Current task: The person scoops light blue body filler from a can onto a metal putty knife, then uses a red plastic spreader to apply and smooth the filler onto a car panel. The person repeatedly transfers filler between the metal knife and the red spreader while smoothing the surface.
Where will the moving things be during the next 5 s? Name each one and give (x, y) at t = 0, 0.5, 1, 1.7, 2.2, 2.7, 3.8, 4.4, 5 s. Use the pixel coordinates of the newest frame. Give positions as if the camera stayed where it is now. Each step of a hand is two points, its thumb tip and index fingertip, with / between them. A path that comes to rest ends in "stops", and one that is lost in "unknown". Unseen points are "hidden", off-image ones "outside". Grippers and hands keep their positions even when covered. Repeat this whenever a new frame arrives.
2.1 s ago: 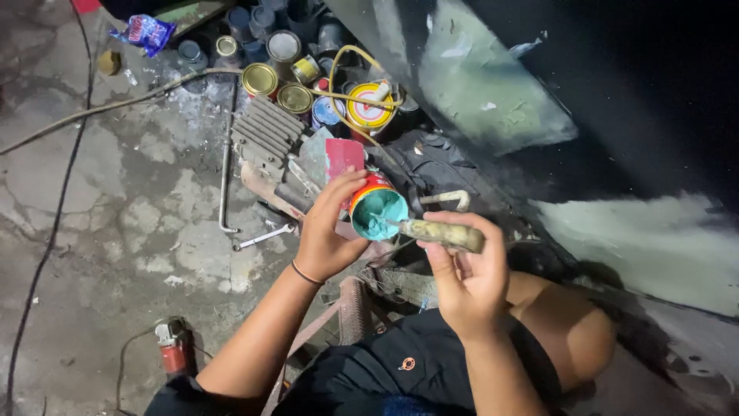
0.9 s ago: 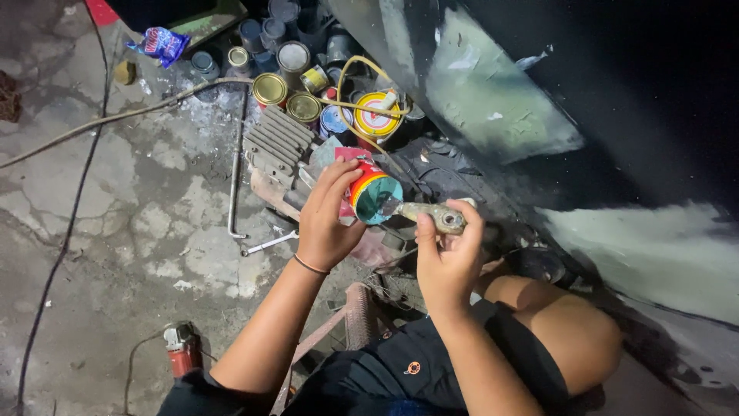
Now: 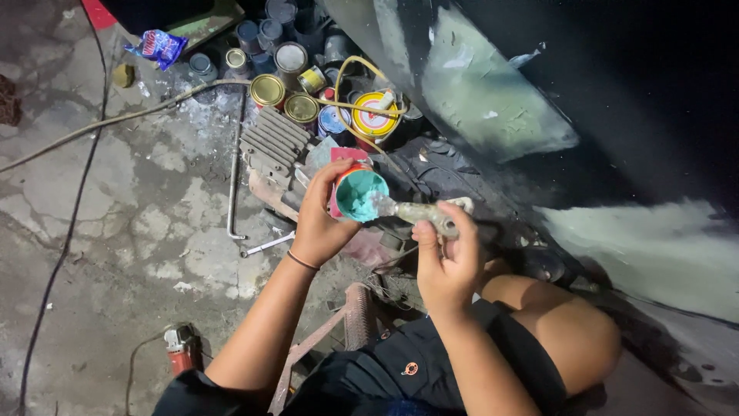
red can of light blue body filler: (360, 194) (372, 198) (381, 201) (378, 203) (376, 202) (383, 200) (310, 160) (267, 135) (264, 134)
narrow wooden-handled putty knife: (413, 213) (423, 214) (430, 215) (412, 217) (415, 219) (418, 217) (393, 175) (389, 183) (393, 184)
left hand: (365, 209)/(350, 167) (374, 217)/(363, 176) (382, 215)/(373, 175) (380, 216)/(373, 179) (380, 215)/(371, 174) (381, 209)/(378, 173) (317, 182)/(292, 138) (290, 159)/(249, 124) (319, 224)/(314, 227)
right hand: (425, 225)/(443, 206) (421, 225)/(429, 207) (424, 221)/(447, 206) (402, 229)/(417, 208) (405, 226)/(423, 208) (426, 214)/(427, 214) (427, 163)/(421, 192) (415, 174)/(411, 197) (421, 178)/(416, 199)

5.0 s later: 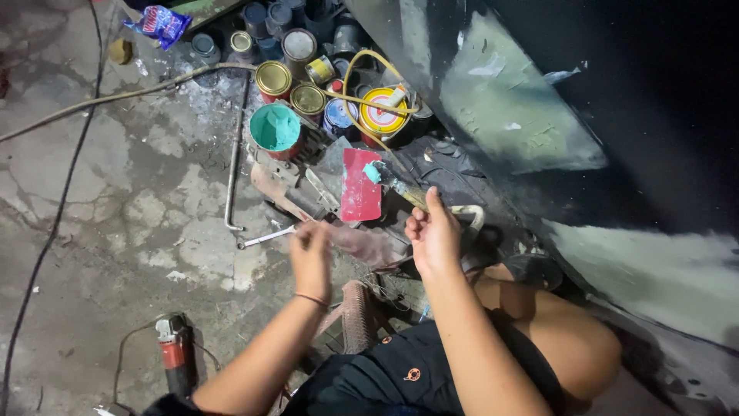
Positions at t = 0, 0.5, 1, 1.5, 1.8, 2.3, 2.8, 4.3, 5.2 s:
narrow wooden-handled putty knife: (404, 190) (405, 198) (410, 198) (411, 204) (408, 214) (419, 212) (415, 212) (405, 192) hidden
red plastic spreader: (361, 186) (359, 197) (367, 215) (368, 219) (375, 219) (371, 215) (374, 235) (340, 215) (389, 225)
wide metal putty scraper: (331, 168) (333, 172) (342, 177) (341, 173) (342, 170) (340, 166) (345, 172) (329, 177) (351, 184)
left hand: (324, 225)/(318, 227) (357, 219)/(353, 222) (340, 219)/(334, 215) (342, 206)/(327, 186) (347, 204)/(331, 181) (342, 200)/(329, 179) (341, 205)/(342, 183) (322, 203)/(313, 184) (317, 217)/(313, 196)
right hand: (434, 185)/(427, 206) (433, 192)/(427, 212) (438, 192)/(431, 213) (432, 209)/(432, 202) (412, 226)/(425, 210) (421, 223)/(432, 208) (435, 225)/(436, 203) (426, 200)/(417, 206) (376, 179)/(384, 180)

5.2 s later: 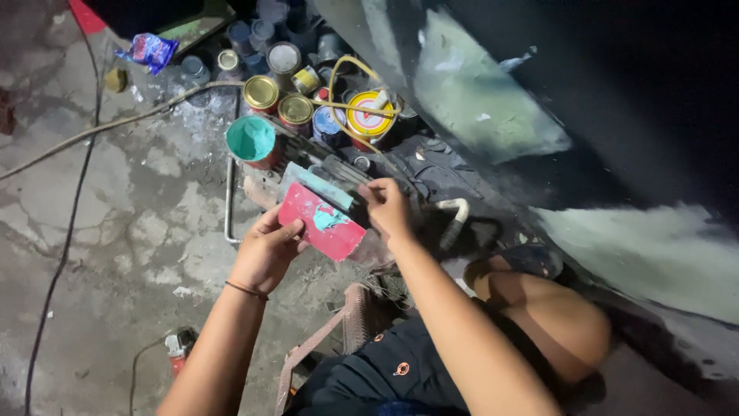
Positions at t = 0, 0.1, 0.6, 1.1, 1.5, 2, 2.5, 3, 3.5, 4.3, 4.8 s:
red plastic spreader: (321, 222) (325, 221) (461, 289) outside outside outside outside outside outside outside outside
wide metal putty scraper: (318, 188) (322, 186) (459, 235) (639, 367) (662, 392) (603, 344) (651, 387) outside outside outside outside
left hand: (303, 224)/(298, 203) (305, 223)/(300, 204) (433, 284)/(435, 262) outside/(602, 376) outside/(614, 382) outside outside outside (667, 407)/(664, 395) outside outside
right hand: (361, 183)/(370, 183) (353, 189)/(365, 188) (460, 315)/(457, 284) outside outside outside/(530, 410) outside outside outside outside outside

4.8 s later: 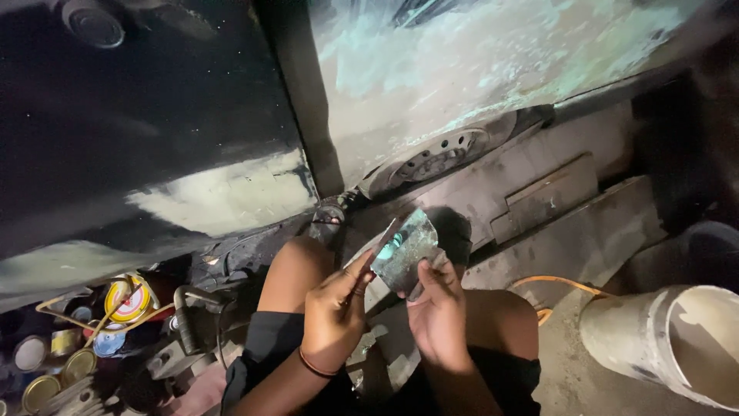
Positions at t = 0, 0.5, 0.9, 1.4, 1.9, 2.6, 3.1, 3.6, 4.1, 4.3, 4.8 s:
red plastic spreader: (379, 246) (347, 248) (343, 249) (351, 252) (345, 231) (391, 234) (385, 237) (459, 241) (415, 252) (410, 255) (427, 248)
wide metal putty scraper: (406, 253) (442, 243) (416, 251) (421, 242) (385, 250) (393, 269) (391, 267) (330, 272) (344, 251) (351, 260) (354, 258)
left hand: (367, 278)/(373, 250) (334, 262)/(324, 270) (334, 272)/(328, 290) (340, 267)/(345, 252) (378, 278)/(376, 253) (367, 285)/(380, 268) (371, 286)/(363, 301) (318, 293)/(327, 274) (326, 278)/(327, 261) (338, 285)/(341, 272) (343, 284)/(340, 282)
right hand: (421, 266)/(428, 265) (456, 262)/(459, 267) (433, 265)/(440, 259) (422, 269)/(440, 241) (382, 279)/(392, 289) (397, 306)/(396, 276) (399, 289)/(398, 276) (472, 255)/(477, 255) (428, 260)/(429, 261) (424, 259)/(427, 267) (443, 264)/(446, 268)

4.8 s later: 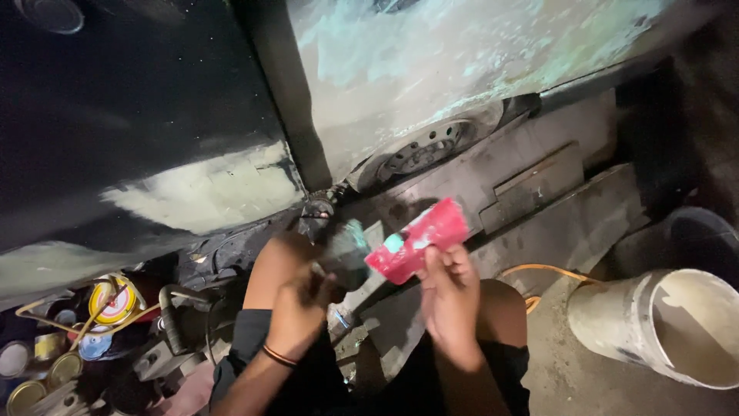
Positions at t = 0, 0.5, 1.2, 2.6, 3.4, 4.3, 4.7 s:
red plastic spreader: (417, 240) (391, 266) (407, 249) (389, 270) (400, 252) (440, 243) (395, 253)
left hand: (333, 279)/(330, 277) (320, 270)/(315, 278) (327, 274)/(327, 256) (325, 271)/(324, 273) (336, 274)/(340, 253) (316, 272)/(315, 253) (340, 280)/(338, 258)
right hand: (433, 256)/(436, 259) (385, 276)/(394, 263) (418, 258)/(424, 256) (385, 282)/(394, 269) (414, 260)/(417, 244) (445, 260)/(447, 258) (407, 263)/(408, 245)

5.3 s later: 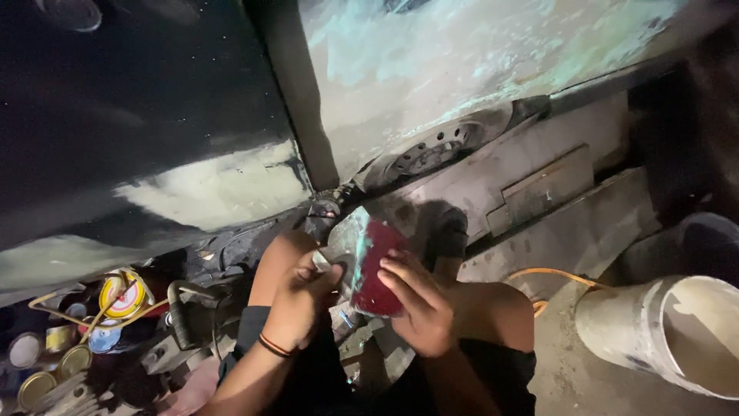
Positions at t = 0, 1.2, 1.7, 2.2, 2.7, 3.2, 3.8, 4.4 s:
red plastic spreader: (380, 268) (446, 270) (541, 289) (446, 256) (386, 265) (458, 248) (430, 263) (477, 240)
wide metal putty scraper: (344, 246) (401, 262) (439, 247) (396, 242) (341, 235) (366, 230) (364, 224) (373, 227)
left hand: (341, 269)/(346, 259) (376, 270)/(369, 284) (413, 257)/(412, 272) (373, 264)/(381, 249) (328, 251)/(334, 251) (341, 250)/(343, 236) (346, 242)/(348, 245) (348, 244)/(353, 239)
right hand: (382, 285)/(384, 274) (473, 322)/(475, 302) (553, 307)/(563, 293) (465, 270)/(465, 272) (388, 281)/(389, 273) (474, 263)/(478, 253) (431, 273)/(439, 263) (489, 258)/(497, 240)

